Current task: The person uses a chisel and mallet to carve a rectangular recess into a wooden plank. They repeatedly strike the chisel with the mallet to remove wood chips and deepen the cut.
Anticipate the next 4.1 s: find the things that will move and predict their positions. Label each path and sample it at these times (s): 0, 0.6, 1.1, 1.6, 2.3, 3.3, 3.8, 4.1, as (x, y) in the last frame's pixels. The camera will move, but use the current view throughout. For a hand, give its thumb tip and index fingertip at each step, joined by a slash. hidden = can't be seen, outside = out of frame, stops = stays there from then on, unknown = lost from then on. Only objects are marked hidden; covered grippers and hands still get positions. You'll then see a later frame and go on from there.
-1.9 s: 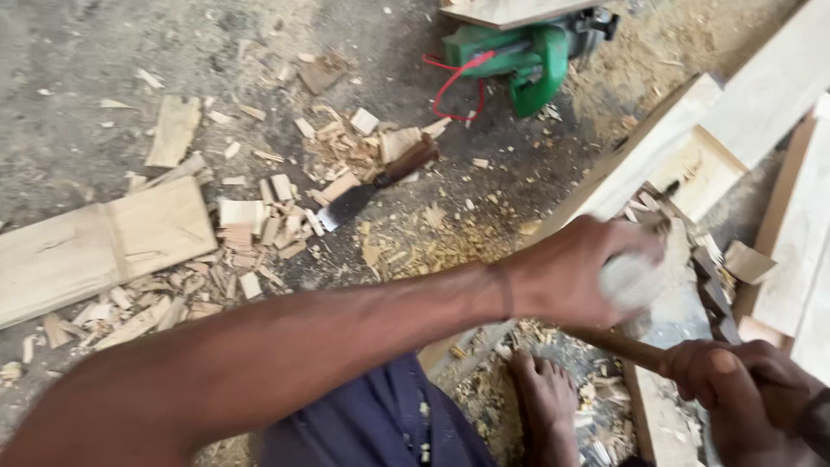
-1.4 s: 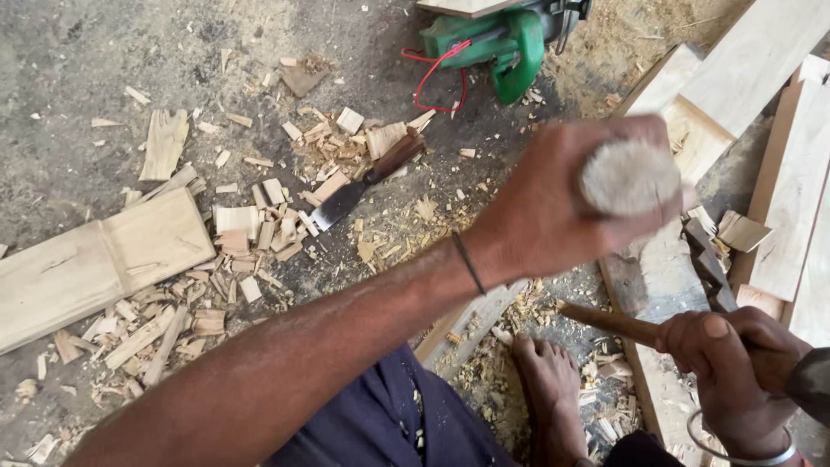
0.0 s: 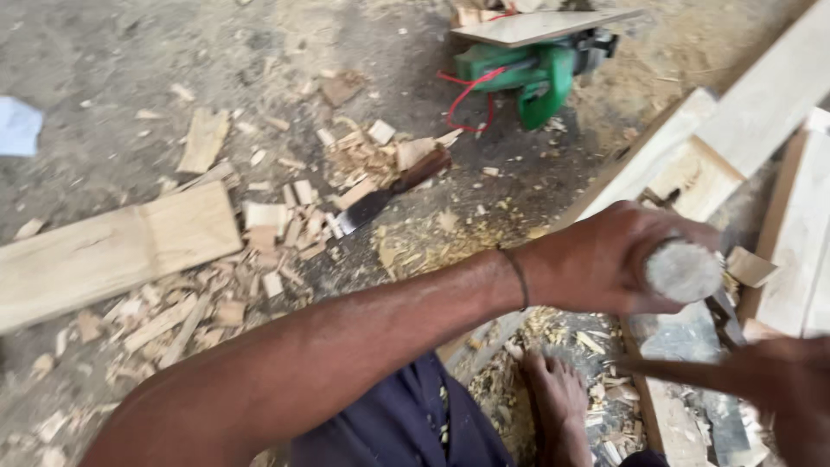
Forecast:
chisel with worn round wooden handle: (681, 271) (709, 212) (687, 225) (697, 228) (644, 241) (672, 253) (674, 211) (683, 199)
iron-headed mallet with wooden handle: (765, 384) (783, 309) (797, 249) (799, 241) (754, 259) (749, 367) (757, 369) (757, 379)
left hand: (683, 312)/(723, 243) (717, 265)/(735, 205) (710, 263)/(700, 218) (708, 272)/(711, 223) (681, 278)/(690, 219) (689, 298)/(693, 257) (686, 249)/(678, 208) (702, 228)/(696, 198)
right hand: (610, 343)/(609, 352) (549, 372)/(548, 361) (672, 306)/(665, 291) (633, 323)/(628, 311) (543, 365)/(550, 357) (716, 335)/(708, 358) (729, 332)/(722, 371) (742, 344)/(736, 378)

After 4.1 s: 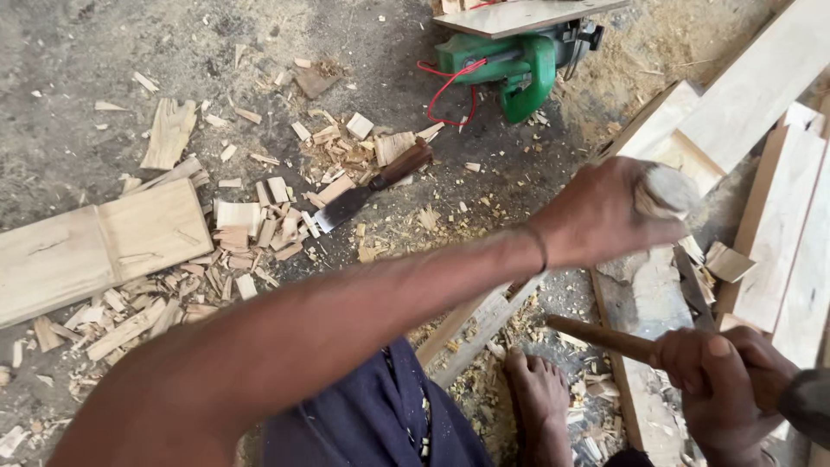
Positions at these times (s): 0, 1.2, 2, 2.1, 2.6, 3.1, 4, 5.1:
chisel with worn round wooden handle: (664, 195) (643, 193) (640, 190) (638, 189) (675, 224) (675, 223) (704, 236) (661, 243)
iron-headed mallet with wooden handle: (733, 375) (734, 388) (736, 390) (738, 390) (774, 403) (786, 391) (807, 370) hidden
left hand: (682, 225)/(677, 194) (666, 236)/(667, 183) (667, 229)/(662, 201) (667, 230)/(661, 204) (685, 279)/(699, 198) (680, 274)/(697, 200) (697, 283)/(712, 228) (656, 282)/(666, 241)
right hand: (719, 340)/(712, 373) (717, 348)/(700, 378) (715, 349)/(700, 383) (710, 357)/(698, 389) (527, 361)/(522, 341) (527, 370)/(523, 355) (529, 350)/(537, 345) (540, 355)/(542, 349)

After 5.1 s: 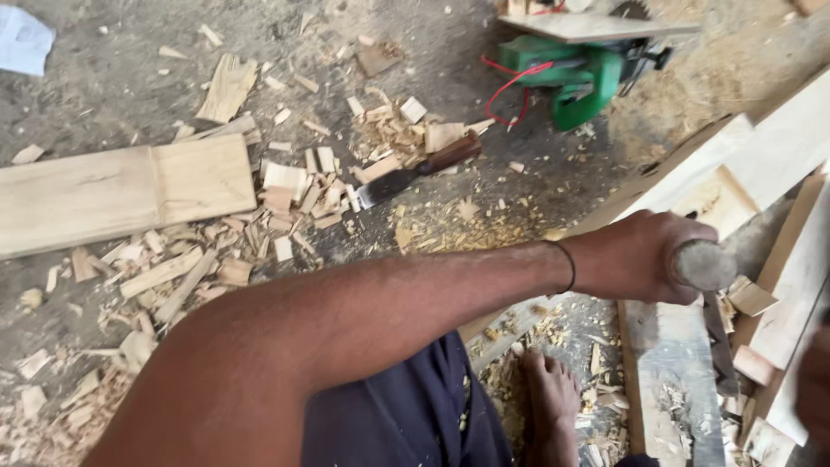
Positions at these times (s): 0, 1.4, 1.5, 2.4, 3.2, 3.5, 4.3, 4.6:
chisel with worn round wooden handle: (702, 265) (663, 284) (697, 237) (737, 221) (681, 270) (680, 266) (683, 281) (712, 231)
iron-headed mallet with wooden handle: hidden (741, 403) (748, 404) (755, 406) (756, 331) (781, 395) (750, 408) (748, 394)
left hand: (692, 301)/(707, 263) (685, 294)/(690, 276) (690, 280)/(691, 266) (742, 260)/(747, 219) (696, 306)/(712, 270) (683, 298)/(702, 264) (708, 336)/(716, 300) (738, 277)/(739, 224)
right hand: (549, 361)/(551, 356) (714, 359)/(699, 387) (725, 367)/(711, 396) (734, 377)/(719, 401) (529, 398)/(525, 370) (523, 393)/(520, 371) (728, 363)/(722, 395) (720, 352)/(713, 387)

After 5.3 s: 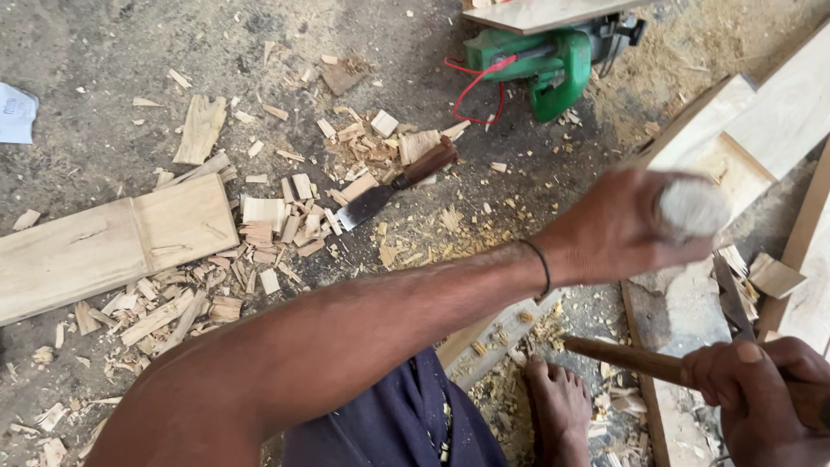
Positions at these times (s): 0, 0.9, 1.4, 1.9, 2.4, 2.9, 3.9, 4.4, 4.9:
chisel with worn round wooden handle: (691, 209) (683, 276) (675, 254) (676, 260) (713, 227) (703, 211) (695, 204) (684, 220) (646, 270)
iron-headed mallet with wooden handle: (765, 392) (792, 302) (776, 304) (748, 414) (754, 394) (764, 393) (786, 390) (773, 394) (766, 409)
left hand: (719, 252)/(717, 212) (684, 314)/(717, 256) (676, 306)/(690, 270) (705, 313)/(728, 264) (721, 274)/(722, 235) (717, 256)/(715, 218) (708, 254)/(702, 223) (697, 253)/(681, 205) (673, 305)/(677, 277)
right hand: (742, 351)/(743, 388) (545, 392)/(543, 371) (550, 398)/(541, 372) (732, 389)/(715, 414) (761, 363)/(757, 410) (556, 393)/(552, 373) (769, 339)/(762, 388) (742, 350)/(726, 394) (744, 363)/(735, 405)

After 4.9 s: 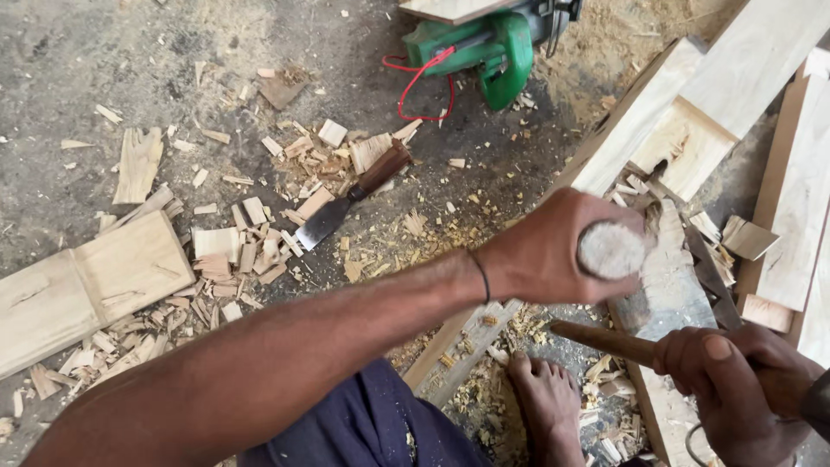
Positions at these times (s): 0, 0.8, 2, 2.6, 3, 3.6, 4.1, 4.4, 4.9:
chisel with worn round wooden handle: (611, 250) (724, 265) (673, 232) (639, 255) (625, 260) (646, 197) (643, 258) (636, 236) (573, 251)
iron-headed mallet with wooden handle: (742, 379) (772, 383) (805, 424) (818, 301) outside (780, 373) (764, 387) (756, 389) (772, 436)
left hand: (640, 284)/(642, 254) (733, 296)/(715, 258) (679, 270)/(682, 224) (653, 294)/(653, 250) (640, 298)/(644, 259) (661, 244)/(647, 234) (654, 277)/(642, 252) (636, 290)/(623, 273) (609, 278)/(583, 277)
right hand: (716, 335)/(713, 379) (715, 337)/(707, 373) (529, 383)/(518, 355) (538, 384)/(527, 360) (533, 378)/(530, 359) (703, 331)/(709, 355) (735, 349)/(726, 388) (741, 351)/(723, 383) (688, 366)/(663, 374)

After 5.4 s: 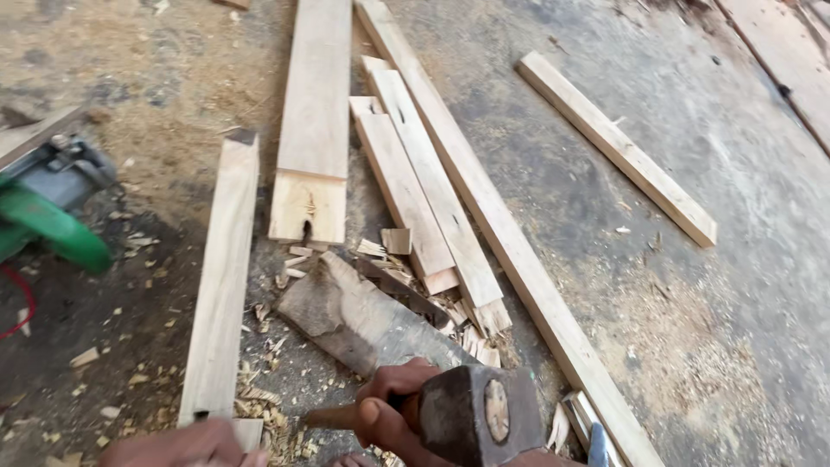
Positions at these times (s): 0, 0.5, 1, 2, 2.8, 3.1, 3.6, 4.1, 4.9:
chisel with worn round wooden handle: hidden hidden hidden (225, 307) (256, 288) (250, 315) (262, 356) (288, 380) (151, 297)
iron-headed mallet with wooden handle: (434, 415) (438, 413) (440, 413) (462, 306) (402, 250) (378, 227) (381, 262) (447, 310) (457, 309)
left hand: (256, 423)/(233, 434) (247, 388)/(229, 400) (221, 389)/(203, 406) (258, 326)/(251, 291) (286, 315)/(274, 290) (293, 325)/(282, 297) (296, 370)/(285, 331) (313, 374)/(296, 342) (199, 340)/(204, 281)
right hand: (368, 409)/(381, 430) (370, 383)/(381, 408) (372, 394)/(381, 421) (369, 451)/(353, 438) (354, 457)/(336, 444) (352, 457)/(331, 444) (345, 462)/(327, 446) (342, 464)/(333, 452) outside/(326, 459)

